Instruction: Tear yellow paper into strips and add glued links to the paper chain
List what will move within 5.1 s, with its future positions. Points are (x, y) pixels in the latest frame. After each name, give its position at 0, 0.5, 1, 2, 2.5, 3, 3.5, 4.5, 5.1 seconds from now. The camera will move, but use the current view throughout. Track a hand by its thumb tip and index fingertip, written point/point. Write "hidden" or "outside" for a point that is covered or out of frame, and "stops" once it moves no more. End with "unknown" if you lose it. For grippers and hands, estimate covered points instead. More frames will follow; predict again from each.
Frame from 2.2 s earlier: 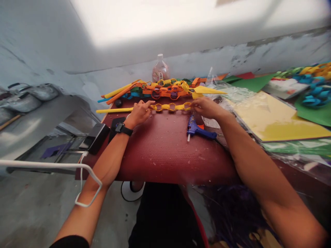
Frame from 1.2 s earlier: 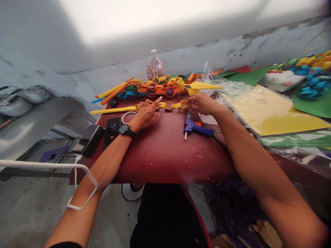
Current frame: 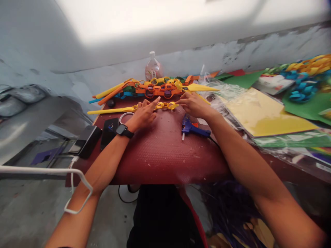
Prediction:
left hand: (154, 113)/(160, 96) (131, 110)/(128, 103) (126, 110)/(126, 104) (129, 105)/(133, 97) (141, 109)/(147, 97) (148, 113)/(155, 100) (154, 114)/(162, 100) (159, 114)/(167, 102) (140, 97)/(140, 101)
right hand: (181, 105)/(174, 106) (187, 102)/(183, 103) (192, 94)/(190, 97) (186, 97)/(192, 100) (186, 99)/(189, 101) (186, 99)/(189, 102) (187, 99)/(188, 101) (180, 104)/(184, 108) (237, 90)/(235, 101)

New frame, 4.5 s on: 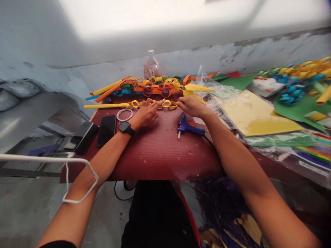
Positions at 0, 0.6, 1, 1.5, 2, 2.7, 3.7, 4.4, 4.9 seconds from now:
yellow paper sheet: (257, 114) (257, 114) (257, 114) (257, 114) (257, 114) (257, 114) (240, 122) (243, 127) outside
left hand: (157, 112)/(165, 101) (138, 95)/(138, 99) (135, 93)/(136, 96) (135, 94)/(136, 96) (136, 94)/(136, 97) (136, 93)/(136, 98) (137, 95)/(137, 98) (138, 94)/(137, 98) (140, 97)/(139, 100)
right hand: (177, 103)/(180, 108) (230, 91)/(228, 101) (252, 134)/(256, 138) (251, 132)/(251, 135) (242, 131)/(241, 125) (241, 126)/(243, 119) (257, 137)/(253, 133) (269, 142)/(268, 143) outside

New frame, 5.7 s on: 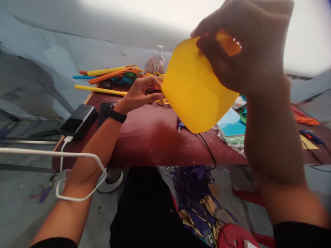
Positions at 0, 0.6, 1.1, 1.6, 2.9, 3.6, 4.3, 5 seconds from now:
yellow paper sheet: (197, 86) (167, 78) (170, 87) (172, 106) (169, 122) (170, 103) (170, 105) (170, 107)
left hand: (161, 91)/(154, 81) (151, 78)/(142, 81) (155, 92)/(148, 88) (154, 87)/(150, 91) (168, 91)/(163, 87) (163, 88)/(156, 89) (161, 84)/(156, 83) (161, 81)/(155, 75)
right hand: (204, 32)/(186, 38) (179, 76)/(181, 66) (185, 96)/(189, 94) (189, 92)/(190, 94) (174, 105)/(174, 105) (183, 94)/(178, 94) (186, 94)/(185, 98) (186, 94)/(183, 97)

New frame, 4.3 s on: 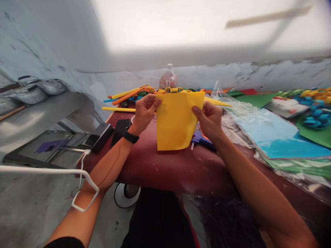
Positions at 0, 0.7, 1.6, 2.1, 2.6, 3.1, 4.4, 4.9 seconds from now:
yellow paper sheet: (176, 120) (176, 122) (178, 127) (176, 130) (177, 129) (177, 130) (169, 117) (165, 114)
left hand: (162, 100)/(160, 100) (162, 98)/(158, 93) (162, 99)/(159, 95) (166, 104)/(162, 100) (167, 106)/(163, 103) (167, 107)/(164, 103) (152, 97)/(150, 96) (147, 95)/(144, 96)
right hand: (192, 107)/(194, 111) (192, 107)/(192, 110) (198, 104)/(197, 111) (196, 102)/(199, 113) (193, 103)/(193, 113) (196, 101)/(193, 113) (181, 119)/(185, 123) (179, 124)/(183, 123)

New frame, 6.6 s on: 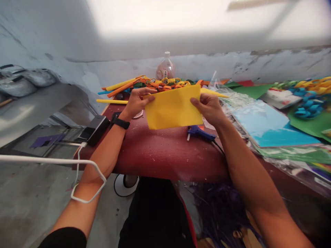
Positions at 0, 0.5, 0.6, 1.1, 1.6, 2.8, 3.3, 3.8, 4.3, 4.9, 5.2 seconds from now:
yellow paper sheet: (173, 108) (170, 110) (171, 110) (170, 110) (170, 109) (170, 110) (170, 111) (170, 111) (170, 110) (171, 110) (167, 118)
left hand: (158, 98)/(157, 93) (159, 99)/(157, 94) (158, 98)/(156, 94) (158, 99)/(156, 95) (158, 99)/(155, 94) (158, 100)/(154, 95) (157, 99)/(154, 95) (158, 99)/(154, 96) (158, 99)/(154, 95) (155, 98)/(151, 96) (152, 105)/(150, 103)
right hand: (190, 100)/(189, 103) (191, 100)/(191, 103) (191, 100)/(193, 104) (187, 100)/(196, 105) unknown

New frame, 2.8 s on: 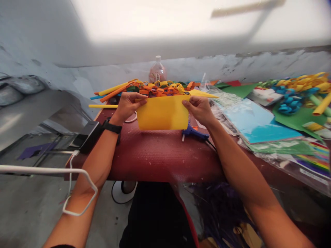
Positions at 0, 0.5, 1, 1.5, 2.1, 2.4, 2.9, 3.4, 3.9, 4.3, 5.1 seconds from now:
yellow paper sheet: (163, 113) (163, 113) (163, 113) (163, 113) (164, 113) (161, 120) (156, 125) stops
left hand: (151, 103)/(147, 98) (150, 102)/(147, 98) (150, 103)/(147, 100) (150, 102)/(147, 99) (148, 102)/(144, 100) (145, 109)/(143, 106) (143, 114)/(142, 113) (142, 114)/(143, 113) (145, 113)/(146, 115) (154, 144)/(150, 139) (147, 146)/(147, 140)
right hand: (181, 102)/(192, 108) (182, 101)/(191, 108) (181, 101)/(192, 108) (182, 101)/(192, 109) (182, 100)/(190, 108) (178, 108)/(186, 113) (160, 123)/(156, 121) (158, 132)/(148, 133) (158, 133)/(147, 133) (157, 133)/(147, 133) (163, 136)/(150, 140)

